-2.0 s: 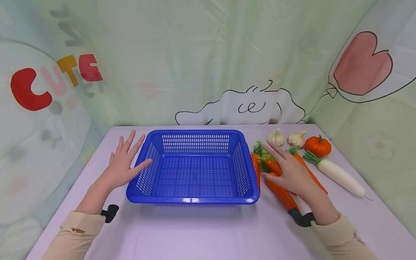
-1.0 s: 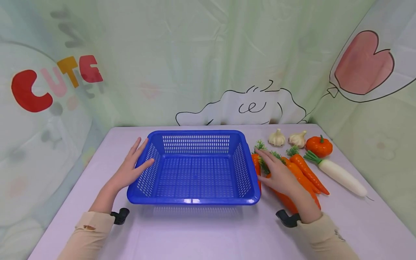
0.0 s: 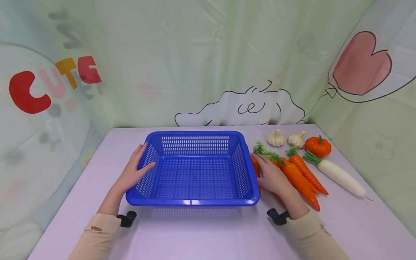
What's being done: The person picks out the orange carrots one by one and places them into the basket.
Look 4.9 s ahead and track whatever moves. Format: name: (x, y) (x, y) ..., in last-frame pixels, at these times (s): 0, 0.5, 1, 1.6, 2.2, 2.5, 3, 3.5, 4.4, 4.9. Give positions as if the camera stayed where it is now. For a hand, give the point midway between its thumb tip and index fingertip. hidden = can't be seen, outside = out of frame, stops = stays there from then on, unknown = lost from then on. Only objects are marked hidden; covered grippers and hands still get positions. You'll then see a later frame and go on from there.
orange carrot with green top: (255, 168) (255, 168) (254, 164) (254, 164) (256, 163) (257, 164) (261, 161) (262, 158) (256, 157) (247, 152)
right hand: (262, 165) (259, 163) (255, 161) (258, 160) (263, 159) (267, 156) (272, 152) (274, 149) (266, 148) (256, 142)

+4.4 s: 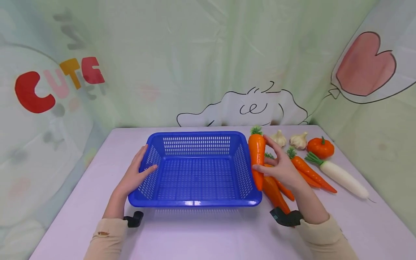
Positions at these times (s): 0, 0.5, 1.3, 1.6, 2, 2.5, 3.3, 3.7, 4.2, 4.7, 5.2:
orange carrot with green top: (257, 158) (249, 153) (212, 148) (202, 153) (192, 154) (182, 156) (172, 165) (170, 170) (164, 176) stops
right hand: (267, 149) (258, 142) (222, 140) (210, 145) (201, 146) (190, 149) (179, 160) (178, 164) (178, 164) (172, 169) (175, 159)

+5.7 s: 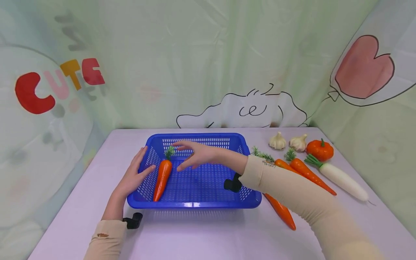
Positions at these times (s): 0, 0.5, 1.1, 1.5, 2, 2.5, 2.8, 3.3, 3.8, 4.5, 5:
right hand: (185, 157) (201, 152) (230, 151) (254, 154) (275, 158) (282, 165) (283, 171) (284, 182) (283, 188) (280, 195) (277, 194)

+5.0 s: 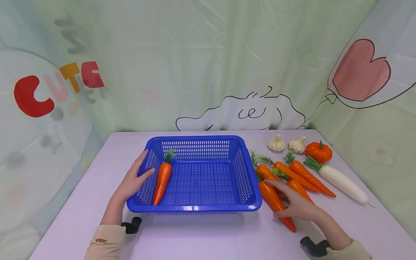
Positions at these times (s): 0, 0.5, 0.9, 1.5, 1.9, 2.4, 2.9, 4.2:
orange carrot with green top: (274, 203) (273, 205) (273, 206) (276, 196) (274, 188) (268, 182) (254, 173) (229, 151)
right hand: (277, 196) (276, 198) (277, 197) (284, 185) (283, 176) (277, 169) (264, 161) (237, 141)

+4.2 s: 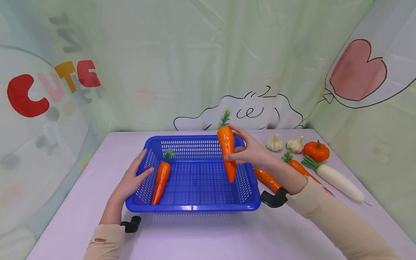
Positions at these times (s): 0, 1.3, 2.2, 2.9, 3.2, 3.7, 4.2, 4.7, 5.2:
orange carrot with green top: (228, 151) (199, 154) (191, 161) (186, 168) (185, 169) (183, 175) (181, 177) (178, 178) (178, 179)
right hand: (237, 141) (207, 145) (199, 153) (194, 160) (193, 161) (191, 167) (189, 169) (185, 170) (184, 170)

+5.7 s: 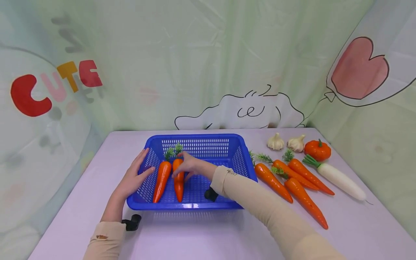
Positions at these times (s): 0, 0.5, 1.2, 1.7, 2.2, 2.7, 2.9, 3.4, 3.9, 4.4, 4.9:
right hand: (185, 165) (187, 158) (199, 157) (210, 158) (224, 160) (242, 160) (252, 156) (271, 155) (276, 160) (276, 166) (275, 167)

